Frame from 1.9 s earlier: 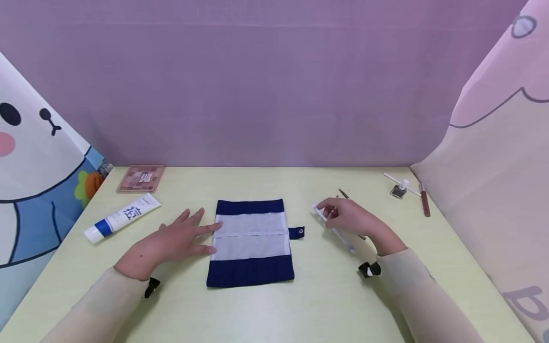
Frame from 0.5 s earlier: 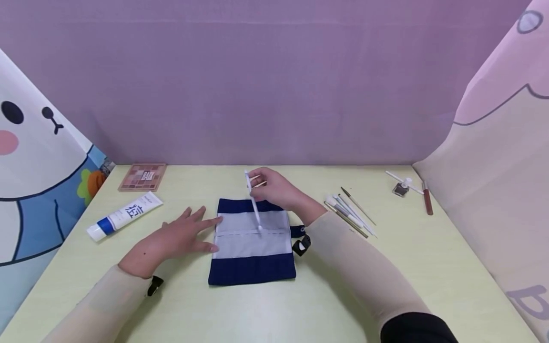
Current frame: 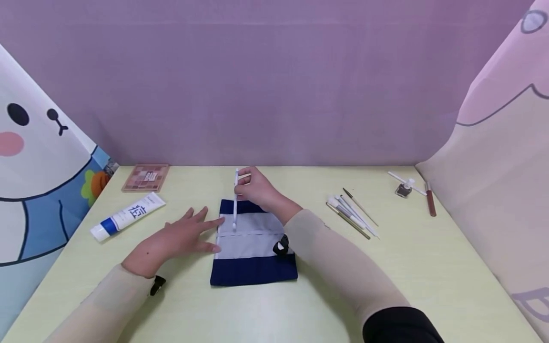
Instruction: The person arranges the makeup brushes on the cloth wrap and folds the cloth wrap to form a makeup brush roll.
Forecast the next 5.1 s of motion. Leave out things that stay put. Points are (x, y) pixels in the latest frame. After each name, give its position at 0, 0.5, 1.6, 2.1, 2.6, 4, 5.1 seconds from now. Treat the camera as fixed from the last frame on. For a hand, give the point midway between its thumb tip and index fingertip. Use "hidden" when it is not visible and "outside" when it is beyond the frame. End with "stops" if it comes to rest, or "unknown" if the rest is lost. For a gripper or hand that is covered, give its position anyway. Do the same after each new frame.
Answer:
slim white makeup brush: (236, 200) (231, 203) (227, 222) (229, 230) (228, 236) stops
right hand: (234, 182) (230, 186) (222, 201) (227, 204) (225, 213) (280, 187) (333, 204)

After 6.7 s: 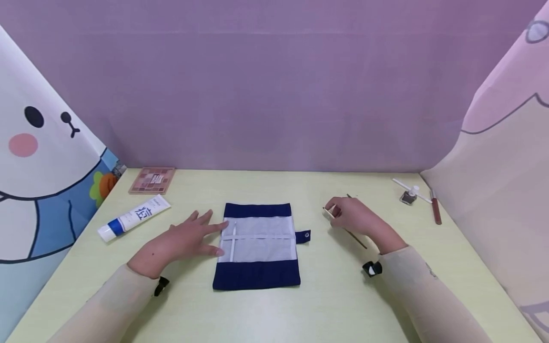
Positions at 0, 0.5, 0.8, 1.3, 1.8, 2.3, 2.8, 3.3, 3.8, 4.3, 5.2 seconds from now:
gold-handled makeup brush: (346, 229) (308, 213) (283, 203) (258, 204) (248, 202) (247, 210) (247, 224) (246, 233) (246, 241) stops
right hand: (327, 217) (297, 197) (275, 187) (254, 187) (247, 186) (246, 195) (245, 205) (246, 211) (245, 221) (250, 221) (309, 187)

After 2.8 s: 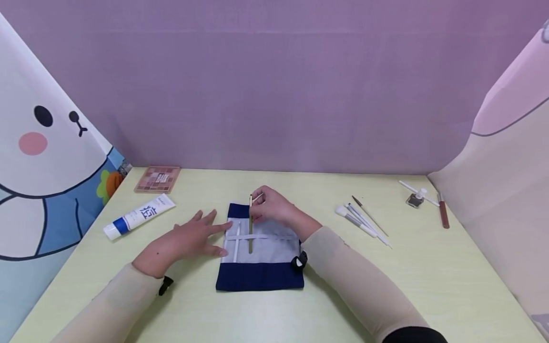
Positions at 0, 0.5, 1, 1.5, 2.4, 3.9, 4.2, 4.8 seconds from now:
gold-handled makeup brush: (250, 225) (250, 234) (249, 242) stops
right hand: (249, 205) (250, 212) (249, 221) (254, 222) (314, 188) (348, 215) stops

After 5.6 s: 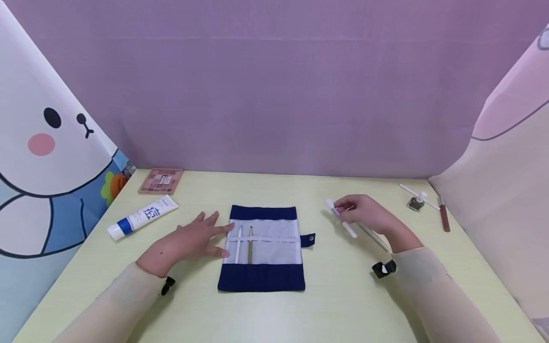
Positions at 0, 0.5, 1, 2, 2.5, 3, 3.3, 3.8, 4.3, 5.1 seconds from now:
white makeup brush with broad head: (341, 218) (318, 212) (284, 211) (267, 220) (266, 229) (265, 241) (265, 245) stops
right hand: (335, 212) (314, 207) (283, 204) (264, 209) (264, 218) (262, 224) (265, 229) (268, 225) (285, 205) (337, 198)

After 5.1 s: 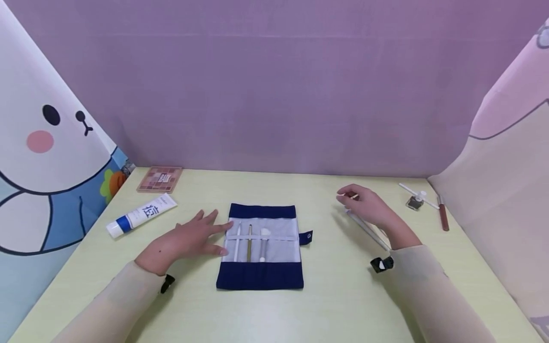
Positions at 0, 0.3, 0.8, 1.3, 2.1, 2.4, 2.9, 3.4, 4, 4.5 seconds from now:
white makeup brush with pale blue head: (365, 228) (365, 228) (365, 228) (366, 228) (365, 229) (363, 227) (354, 222) (321, 206) (289, 200) (278, 206)
right hand: (335, 196) (349, 206) (353, 213) (352, 218) (351, 220) (350, 218) (340, 209) (316, 192) (290, 189) (279, 195)

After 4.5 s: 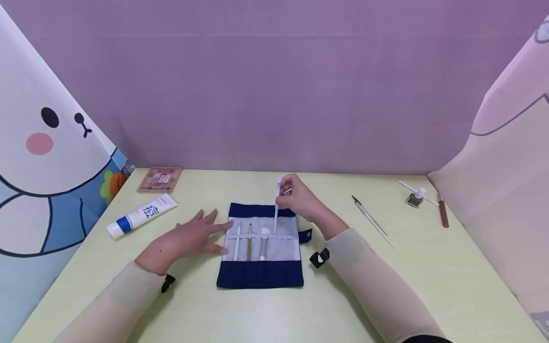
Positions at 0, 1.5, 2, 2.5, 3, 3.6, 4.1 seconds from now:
white makeup brush with pale blue head: (277, 205) (276, 238) stops
right hand: (278, 194) (270, 220) (271, 221) (286, 205) (320, 191) (356, 195) (357, 206)

